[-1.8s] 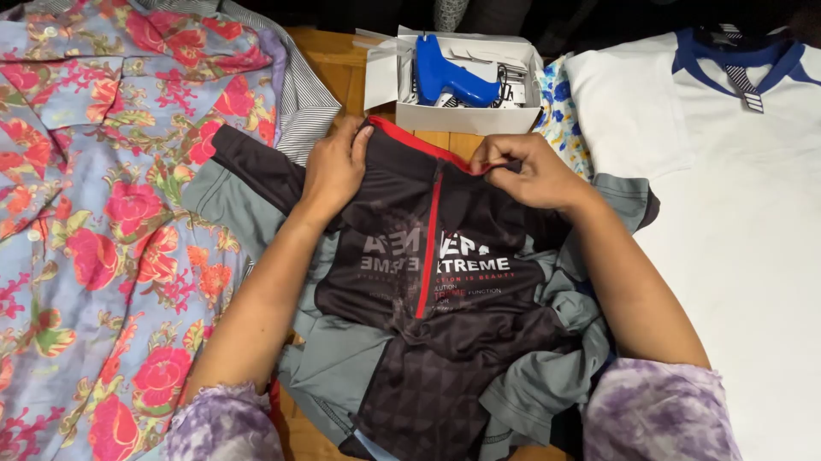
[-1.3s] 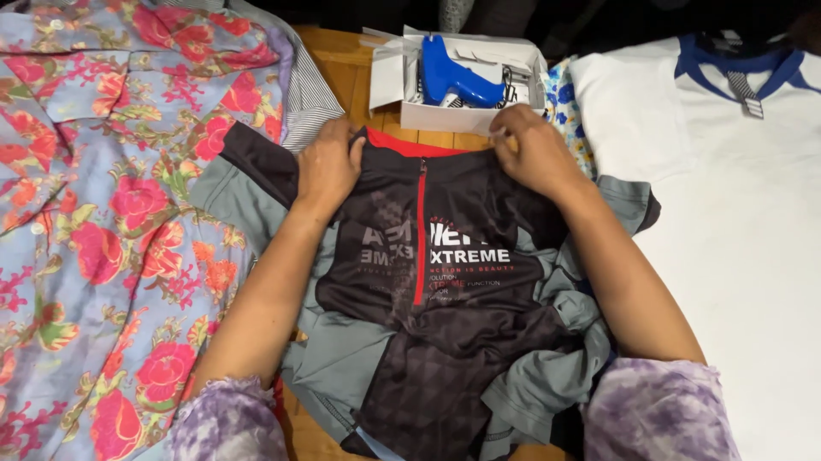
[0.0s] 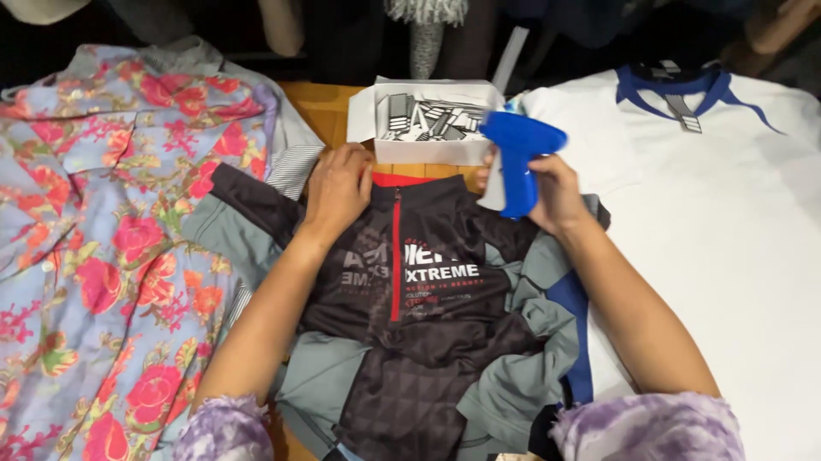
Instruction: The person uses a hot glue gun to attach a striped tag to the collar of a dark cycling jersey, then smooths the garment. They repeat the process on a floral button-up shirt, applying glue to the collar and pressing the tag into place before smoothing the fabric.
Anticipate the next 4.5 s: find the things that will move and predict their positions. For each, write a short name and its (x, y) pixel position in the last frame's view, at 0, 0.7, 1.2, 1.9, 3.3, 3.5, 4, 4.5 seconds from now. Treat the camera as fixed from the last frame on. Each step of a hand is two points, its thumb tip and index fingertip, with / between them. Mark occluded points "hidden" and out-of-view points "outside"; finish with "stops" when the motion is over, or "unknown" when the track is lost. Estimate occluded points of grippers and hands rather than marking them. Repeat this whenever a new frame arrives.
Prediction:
blue tagging gun: (518, 151) (516, 169) (513, 169) (510, 174) (485, 191) (481, 198) (478, 206) (478, 208)
black-and-white striped tag: hidden hidden hidden (393, 102) (452, 196) (447, 201) (443, 214) (443, 217)
left hand: (371, 170)/(370, 161) (373, 111)/(367, 109) (359, 105)/(359, 105) (380, 104)/(376, 89) (392, 197)/(394, 180) (394, 205)/(392, 181) (401, 199)/(403, 183) (408, 200)/(411, 181)
right hand: (520, 160)/(486, 144) (487, 168)/(481, 174) (484, 172)/(481, 175) (479, 175)/(475, 182) (468, 186)/(470, 181) (462, 193)/(464, 185) (460, 205)/(463, 200) (459, 208)/(461, 205)

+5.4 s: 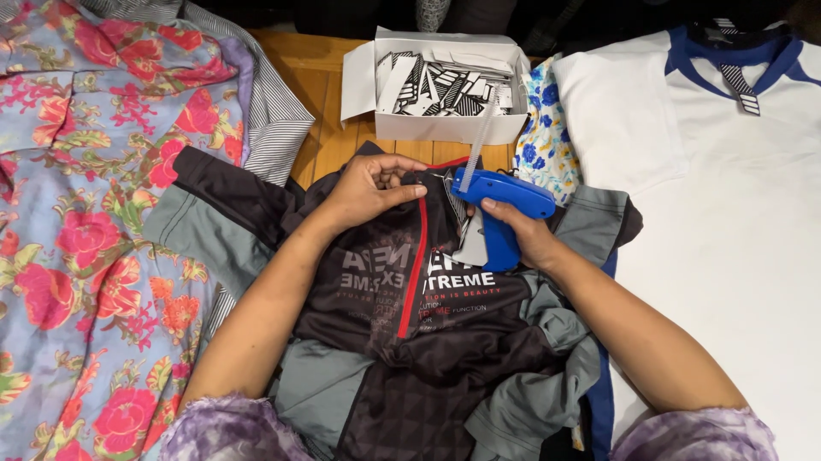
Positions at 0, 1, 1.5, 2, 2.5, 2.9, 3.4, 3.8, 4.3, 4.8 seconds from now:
dark cycling jersey with grey panels: (413, 336) (415, 336) (413, 336) (415, 336) (423, 336) (426, 345) (439, 355) stops
blue tagging gun: (502, 206) (509, 206) (514, 222) (519, 223) (543, 251) (554, 276) (551, 279) (549, 279) (563, 281) (568, 275)
black-and-white striped tag: (458, 211) (465, 210) (464, 212) (467, 211) (479, 227) (486, 252) (482, 255) (478, 256) (498, 262) (505, 259)
left hand: (419, 195)/(421, 169) (425, 189)/(426, 169) (434, 189)/(433, 170) (440, 188)/(439, 164) (453, 208)/(452, 176) (466, 231)/(464, 204) (469, 237)/(467, 210) (471, 241)/(469, 217) (475, 247)/(475, 223) (473, 247)/(477, 226)
right hand: (483, 203)/(481, 198) (494, 205)/(490, 200) (495, 232)/(487, 222) (500, 228)/(484, 224) (510, 251)/(485, 234) (532, 277)/(490, 248) (530, 279)/(496, 250) (530, 280)/(499, 259) (551, 288)/(508, 287) (561, 282)/(520, 288)

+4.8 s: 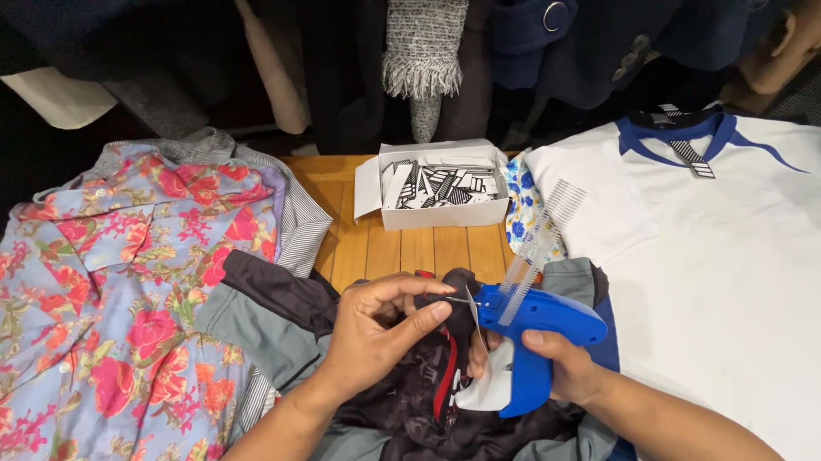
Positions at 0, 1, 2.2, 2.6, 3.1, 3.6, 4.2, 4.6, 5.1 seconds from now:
dark cycling jersey with grey panels: (430, 416) (430, 392) stops
blue tagging gun: (532, 330) (500, 280) (483, 284) (487, 283) (489, 272) (486, 261) (415, 239) (353, 194) (433, 172)
black-and-white striped tag: (476, 320) (457, 283) (442, 286) (418, 267) stops
left hand: (448, 312)/(451, 295) (440, 263)/(439, 246) (436, 262)/(440, 254) (392, 243)/(389, 237) (388, 282)/(380, 260) (385, 256)/(367, 250) (399, 231)/(403, 236) (355, 205)/(345, 198) (415, 175)/(400, 166)
right hand: (524, 336)/(497, 347) (488, 259)/(472, 271) (469, 270)/(464, 298) (465, 273)/(466, 297) (459, 267)/(474, 264) (466, 274)/(482, 272) (441, 257)/(483, 181) (507, 208)/(508, 200) (491, 214)/(485, 188)

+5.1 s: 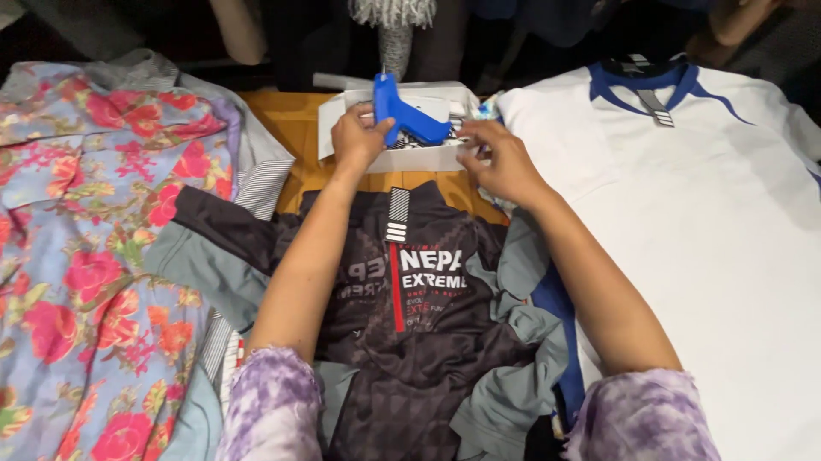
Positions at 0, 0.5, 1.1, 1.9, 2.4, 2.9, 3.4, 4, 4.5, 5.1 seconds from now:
dark cycling jersey with grey panels: (400, 333) (400, 333) (425, 313) (473, 297) (490, 278) (482, 283) (475, 289) (460, 272) (456, 277) (456, 283)
black-and-white striped tag: (398, 214) (398, 214) (382, 197) (474, 163) (493, 150) (501, 150) (494, 151) (489, 108) hidden hidden
left hand: (386, 119)/(369, 109) (417, 166)/(417, 156) (413, 132)/(408, 129) (580, 159)/(563, 137) (593, 157)/(605, 134) (394, 189)/(396, 181) (396, 237)/(379, 224) (337, 128)/(336, 112) (364, 235)/(310, 243) (415, 252)/(418, 239)
right hand: (463, 158)/(458, 131) (547, 205)/(564, 185) (709, 207)/(722, 197) (696, 202)/(723, 203) (739, 197)/(762, 196) (653, 178)/(665, 168) (618, 174)/(629, 163) (630, 156)/(634, 140) (626, 264)/(669, 308) (438, 267)/(426, 256)

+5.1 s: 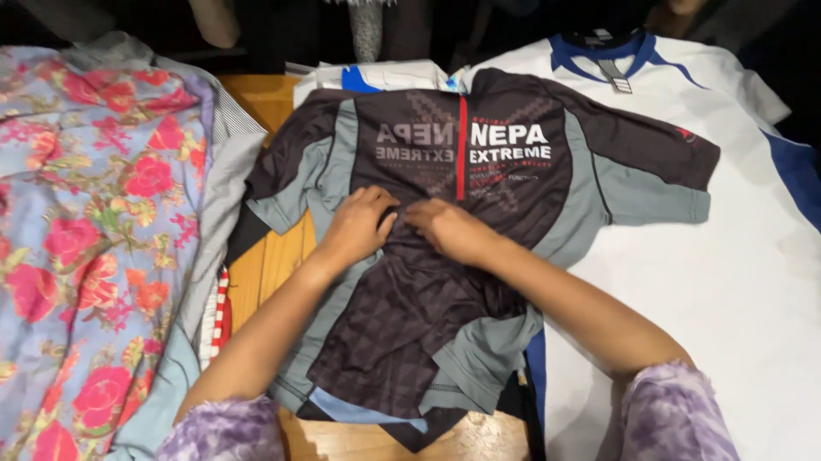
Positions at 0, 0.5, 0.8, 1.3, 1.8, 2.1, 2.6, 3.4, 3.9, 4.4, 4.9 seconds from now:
dark cycling jersey with grey panels: (436, 250) (437, 252) (441, 251) (435, 241) (436, 242) (439, 243) (461, 220) (458, 211) (486, 202) (485, 228) (488, 230)
left hand: (393, 218)/(396, 205) (393, 228)/(394, 212) (395, 235)/(395, 224) (329, 200)/(293, 205) (335, 185)/(320, 183) (328, 161)/(332, 167) (237, 93)/(251, 109) (345, 216)/(323, 227) (248, 186)/(254, 185) (331, 196)/(315, 184) (377, 216)/(337, 199)
right hand: (415, 230)/(404, 221) (417, 231)/(414, 231) (418, 226)/(415, 224) (420, 66)/(409, 52) (578, 210)/(595, 223) (574, 207)/(581, 221) (714, 120)/(715, 123) (561, 230)/(588, 239) (769, 213)/(754, 224) (606, 180)/(621, 151) (624, 170)/(658, 178)

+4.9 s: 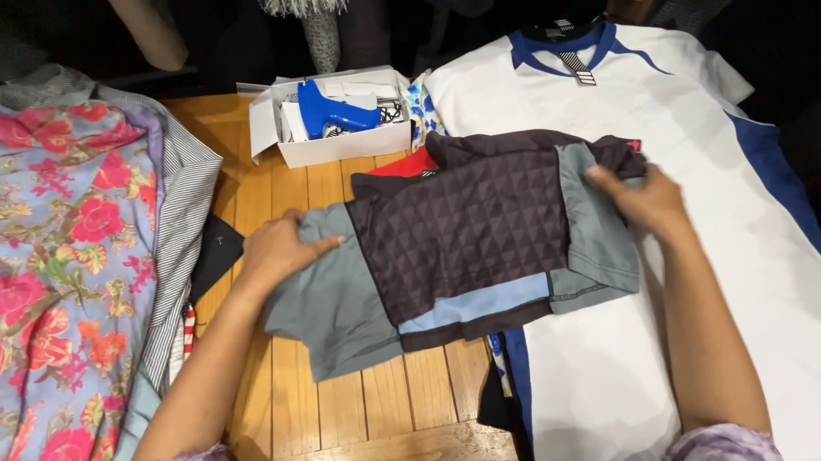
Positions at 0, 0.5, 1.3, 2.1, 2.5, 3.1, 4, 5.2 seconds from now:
dark cycling jersey with grey panels: (459, 241) (473, 232) (601, 96) (599, 102) (615, 96) (600, 135) (636, 239) (625, 258)
black-and-white striped tag: hidden hidden hidden hidden (555, 53) (555, 53) (555, 53) (564, 86)
left hand: (343, 237)/(302, 221) (361, 198)/(354, 194) (485, 86)/(459, 48) (560, 189)/(562, 153) (529, 155)/(555, 140) (546, 241)/(544, 200) (636, 387)/(614, 364) (488, 111)/(464, 100)
right hand: (589, 169)/(625, 173) (592, 165)/(603, 146) (742, 43)/outside (658, 146)/(656, 133) (676, 168)/(695, 129) (754, 163)/(766, 142) outside (661, 84)/(681, 49)

